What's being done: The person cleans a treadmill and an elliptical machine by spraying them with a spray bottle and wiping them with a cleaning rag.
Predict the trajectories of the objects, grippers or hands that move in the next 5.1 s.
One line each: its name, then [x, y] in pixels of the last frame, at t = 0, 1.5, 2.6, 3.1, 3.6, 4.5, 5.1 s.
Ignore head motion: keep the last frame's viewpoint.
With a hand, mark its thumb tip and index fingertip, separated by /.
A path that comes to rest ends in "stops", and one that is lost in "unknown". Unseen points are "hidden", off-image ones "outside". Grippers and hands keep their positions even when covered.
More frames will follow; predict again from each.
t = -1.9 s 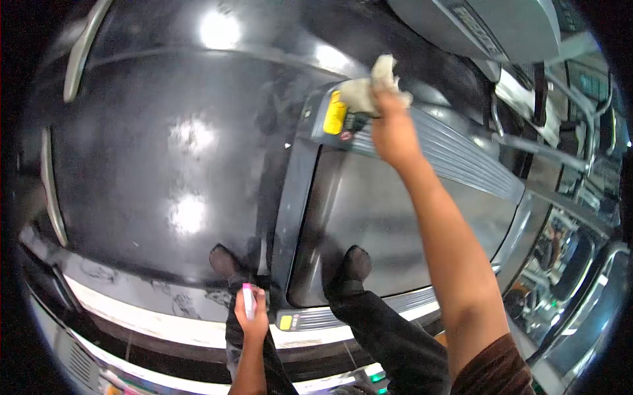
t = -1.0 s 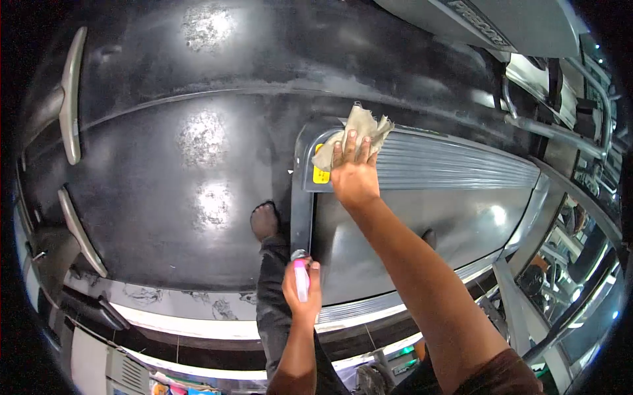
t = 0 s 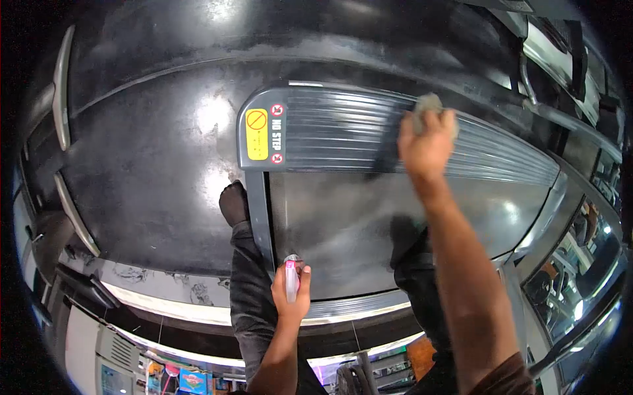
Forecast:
beige cleaning rag: [429, 111] [387, 95] [422, 144] [411, 253] hidden hidden hidden
clear spray bottle with pink nozzle: [292, 276] [305, 276] [298, 279] [276, 326] hidden hidden hidden
left hand: [308, 269]/[300, 265] [319, 268]/[314, 266] [315, 270]/[307, 266] [292, 323]/[285, 317] unknown
right hand: [409, 121]/[421, 110] [384, 103]/[387, 100] [429, 164]/[424, 152] [415, 267]/[432, 244] unknown

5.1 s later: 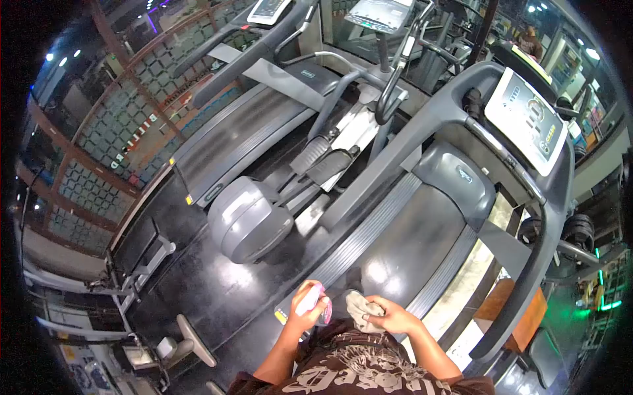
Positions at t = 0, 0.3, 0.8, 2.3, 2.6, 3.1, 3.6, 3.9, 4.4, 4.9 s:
beige cleaning rag: [363, 310] [397, 246] [416, 192] [423, 109] [413, 114] [406, 124] [388, 140] [405, 119] [393, 141] [415, 106]
clear spray bottle with pink nozzle: [315, 301] [336, 241] [364, 193] stops
left hand: [326, 299]/[323, 296] [345, 234]/[343, 234] [372, 185]/[370, 187] [364, 175]/[358, 176] stops
right hand: [363, 318]/[363, 302] [395, 248]/[396, 237] [416, 192]/[415, 185] [420, 120]/[420, 113] [409, 122]/[411, 119] [413, 126]/[412, 122] [384, 152]/[381, 146] [413, 119]/[412, 117] [383, 155]/[381, 150] [416, 113]/[417, 108]

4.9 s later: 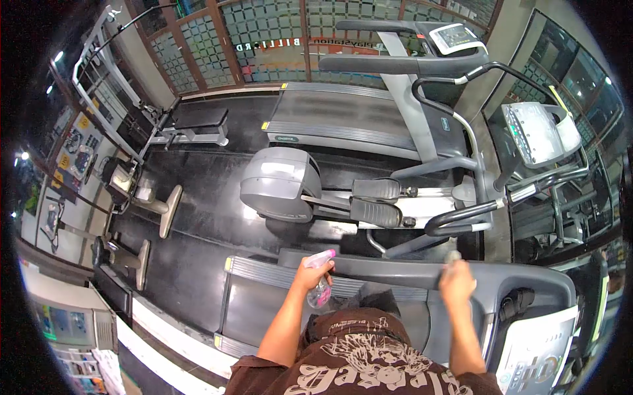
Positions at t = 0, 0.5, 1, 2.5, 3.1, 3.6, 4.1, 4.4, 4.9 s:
beige cleaning rag: [454, 260] [437, 260] [400, 267] [426, 258] [494, 259] [389, 273] [408, 260] [425, 258] [462, 260]
right hand: [445, 267]/[454, 263] [441, 268]/[448, 261] [388, 274]/[393, 262] [420, 267]/[431, 258] [485, 267]/[492, 263] [397, 280]/[399, 273] [404, 278]/[410, 263] [429, 269]/[435, 260] [455, 278]/[465, 265]

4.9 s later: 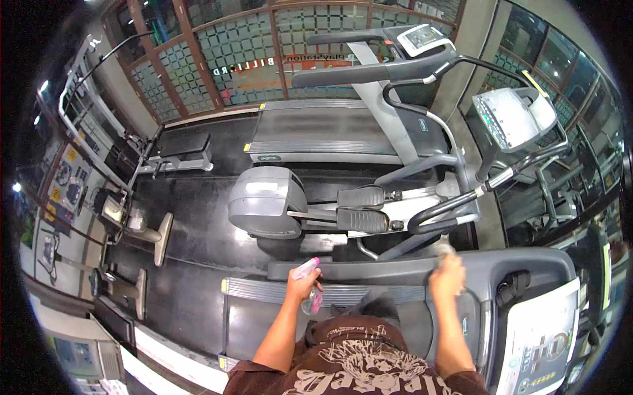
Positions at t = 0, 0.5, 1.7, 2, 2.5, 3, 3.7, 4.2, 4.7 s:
beige cleaning rag: [446, 252] [528, 233] [495, 252] [475, 264] [530, 238] [541, 241] [499, 247] [447, 258] [504, 242]
clear spray bottle with pink nozzle: [311, 286] [310, 288] [350, 289] stops
left hand: [319, 270]/[320, 266] [319, 270]/[319, 264] [362, 270]/[359, 260] [365, 273]/[362, 263] [357, 272]/[356, 263] stops
right hand: [442, 270]/[449, 256] [526, 244]/[536, 233] [487, 265]/[498, 254] [481, 275]/[483, 265] [528, 250]/[534, 241] [537, 254]/[544, 243] [494, 262]/[499, 249] [440, 272]/[435, 265] [504, 259]/[506, 246]

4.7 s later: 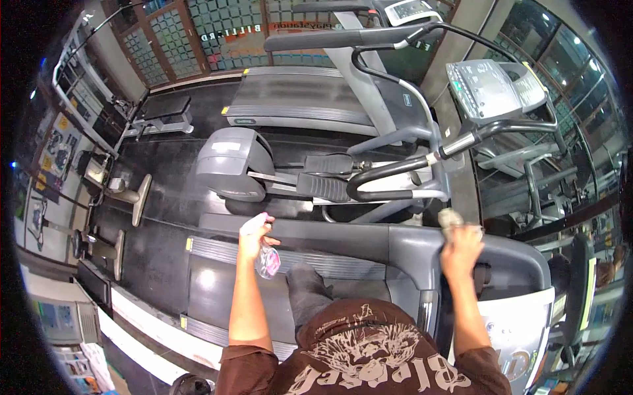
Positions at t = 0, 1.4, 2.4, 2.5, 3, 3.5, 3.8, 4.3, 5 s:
beige cleaning rag: [453, 221] [419, 227] [350, 233] [312, 232] [344, 222] [261, 205] [335, 220] [308, 209] [196, 203]
clear spray bottle with pink nozzle: [264, 249] [261, 246] [257, 247] [248, 254] [185, 275] [173, 265] [160, 271] [157, 270] [149, 271]
left hand: [267, 226]/[269, 217] [269, 228]/[271, 220] [264, 231]/[267, 224] [257, 240]/[258, 235] [190, 262]/[192, 260] [181, 255]/[182, 256] [165, 259]/[166, 259] [161, 259]/[162, 258] [151, 259]/[152, 258]
right hand: [452, 242]/[455, 226] [414, 244]/[420, 229] [323, 238]/[324, 222] [288, 245]/[288, 231] [333, 223]/[342, 210] [263, 210]/[270, 200] [299, 208]/[317, 210] [275, 204]/[289, 198] [197, 202]/[203, 195]

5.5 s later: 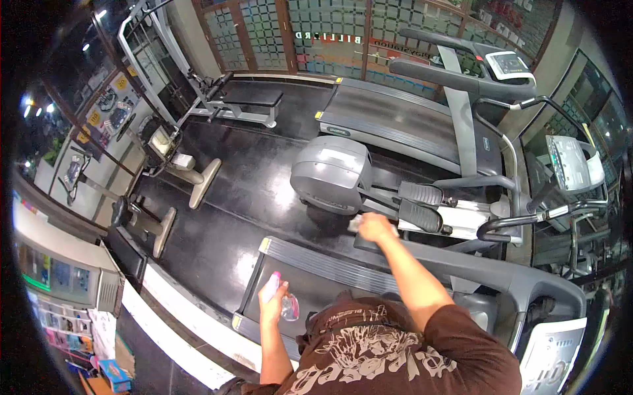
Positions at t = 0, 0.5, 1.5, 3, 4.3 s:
beige cleaning rag: [364, 224] [404, 246] [357, 235] [365, 248] [468, 276]
clear spray bottle with pink nozzle: [283, 298] [288, 307] [291, 288] [294, 280] [282, 310]
left hand: [286, 284]/[284, 283] [290, 294]/[288, 292] [296, 274]/[294, 273] [303, 266]/[300, 264] [290, 300]/[288, 298]
right hand: [359, 225]/[363, 223] [407, 258]/[402, 249] [350, 259]/[347, 255] [366, 270]/[358, 264] [468, 284]/[468, 276]

